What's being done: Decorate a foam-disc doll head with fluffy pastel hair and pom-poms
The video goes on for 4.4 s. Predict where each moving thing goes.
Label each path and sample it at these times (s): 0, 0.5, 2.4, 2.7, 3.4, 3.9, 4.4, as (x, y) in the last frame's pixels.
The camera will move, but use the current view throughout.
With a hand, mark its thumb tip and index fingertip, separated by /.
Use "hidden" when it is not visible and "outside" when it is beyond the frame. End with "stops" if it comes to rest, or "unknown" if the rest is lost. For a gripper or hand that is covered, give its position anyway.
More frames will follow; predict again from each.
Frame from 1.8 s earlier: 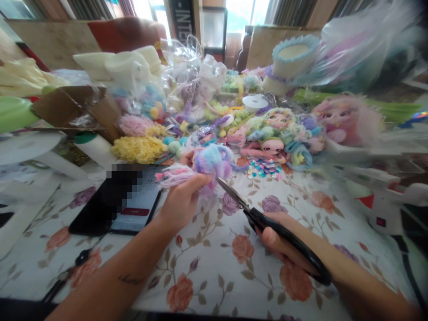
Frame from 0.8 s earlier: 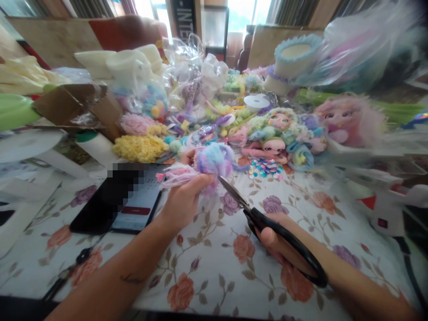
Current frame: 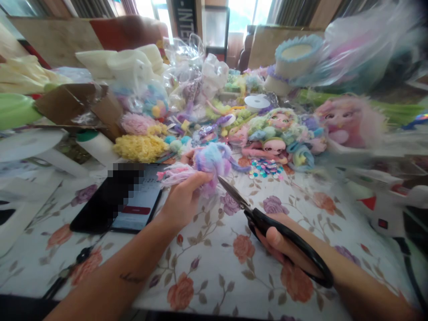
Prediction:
doll head with fluffy pastel hair: (211, 163) (213, 165) (207, 163) (197, 161) (217, 174) (201, 161) (196, 158)
black-handled scissors: (261, 221) (260, 221) (265, 215) (254, 222) (264, 211) (283, 208) (271, 200)
left hand: (200, 185)/(216, 182) (207, 184)/(219, 185) (206, 171)/(202, 173) (192, 160)/(189, 159) (210, 174)/(215, 164) (193, 160)/(191, 155) (186, 157)/(181, 156)
right hand: (264, 229)/(276, 254) (262, 230)/(272, 252) (257, 236)/(278, 238) (270, 230)/(272, 225) (281, 221)/(280, 211) (299, 219)/(299, 213) (286, 210)/(285, 207)

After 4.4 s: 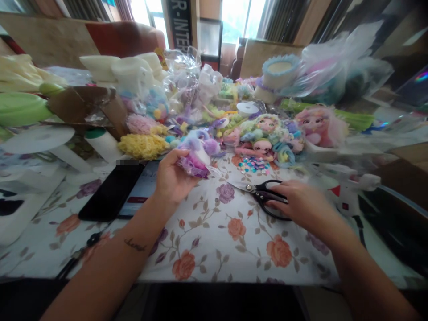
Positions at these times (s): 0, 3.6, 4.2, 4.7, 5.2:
doll head with fluffy pastel hair: (197, 152) (230, 178) (234, 197) (235, 199) (234, 186)
black-handled scissors: (259, 192) (289, 191) stops
left hand: (189, 151)/(186, 150) (215, 183)/(209, 172) (225, 200)/(226, 189) (230, 197)/(227, 190) (228, 205)/(233, 175)
right hand: (272, 198)/(271, 196) (237, 187)/(242, 192) (244, 215)/(237, 176) (238, 209)/(239, 189) (238, 198)/(243, 179)

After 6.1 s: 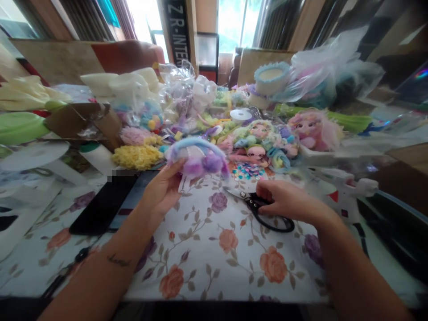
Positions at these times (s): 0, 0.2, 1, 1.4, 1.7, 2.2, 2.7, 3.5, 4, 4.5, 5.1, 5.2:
doll head with fluffy pastel hair: (196, 160) (199, 165) (219, 192) (218, 188) (199, 166) (200, 170) (209, 179) (212, 183) (215, 188) stops
black-handled scissors: (255, 202) (260, 199) (272, 205) stops
left hand: (187, 159)/(186, 156) (191, 164)/(187, 161) (227, 201)/(217, 181) (221, 195)/(211, 178) (202, 169)/(196, 160) (197, 168)/(199, 165) (214, 187)/(205, 170) (216, 190)/(207, 174) (215, 198)/(213, 180) (215, 191)/(212, 176) stops
right hand: (264, 208)/(264, 201) (269, 204)/(270, 199) (234, 199)/(237, 198) (249, 190)/(245, 187) (254, 203)/(250, 195) (253, 195)/(249, 185) (242, 234)/(250, 239) (229, 197)/(227, 192) (225, 211)/(229, 192) (230, 200)/(232, 191) (234, 192)/(235, 191) (235, 191)/(236, 185)

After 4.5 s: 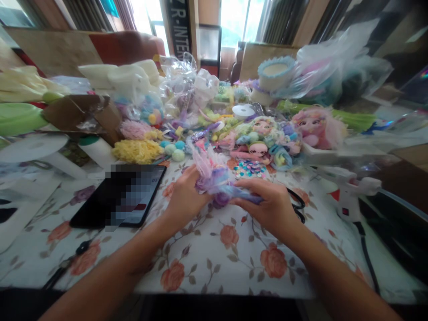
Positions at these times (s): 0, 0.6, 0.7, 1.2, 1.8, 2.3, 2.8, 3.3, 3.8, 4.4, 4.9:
left hand: (217, 187)/(214, 172) (221, 188)/(214, 170) (219, 187)/(214, 170) (216, 197)/(221, 184) (221, 196)/(217, 183) (212, 195)/(218, 182) (217, 191)/(215, 172) (224, 191)/(215, 174) (218, 193)/(217, 174) (221, 188)/(215, 176) (224, 193)/(220, 183)
right hand: (232, 196)/(234, 187) (236, 188)/(237, 187) (237, 186)/(239, 181) (223, 195)/(214, 200) (228, 186)/(224, 190) (221, 193)/(215, 196) (226, 203)/(210, 197) (225, 189)/(232, 170) (231, 189)/(234, 187) (224, 204)/(221, 204) (231, 196)/(228, 194)

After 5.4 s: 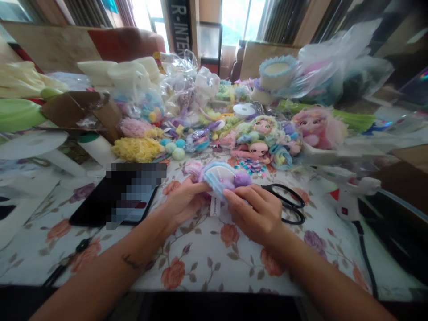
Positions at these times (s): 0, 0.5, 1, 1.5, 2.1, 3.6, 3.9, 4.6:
doll head with fluffy pastel hair: (216, 177) (220, 176) (215, 174) (210, 173) (210, 173) (205, 168) (203, 166) (208, 170)
white hot glue gun: (351, 185) (351, 185) (351, 185) (351, 185) (351, 185) (291, 185) (262, 204) (254, 204)
left hand: (222, 183)/(220, 174) (216, 172)/(217, 174) unknown
right hand: (233, 200)/(221, 195) (229, 204)/(219, 196) (319, 201)/(317, 193) (298, 185)/(292, 185) (294, 174)/(292, 177) (267, 200)/(260, 195) (241, 214)/(233, 218) (235, 212)/(232, 235)

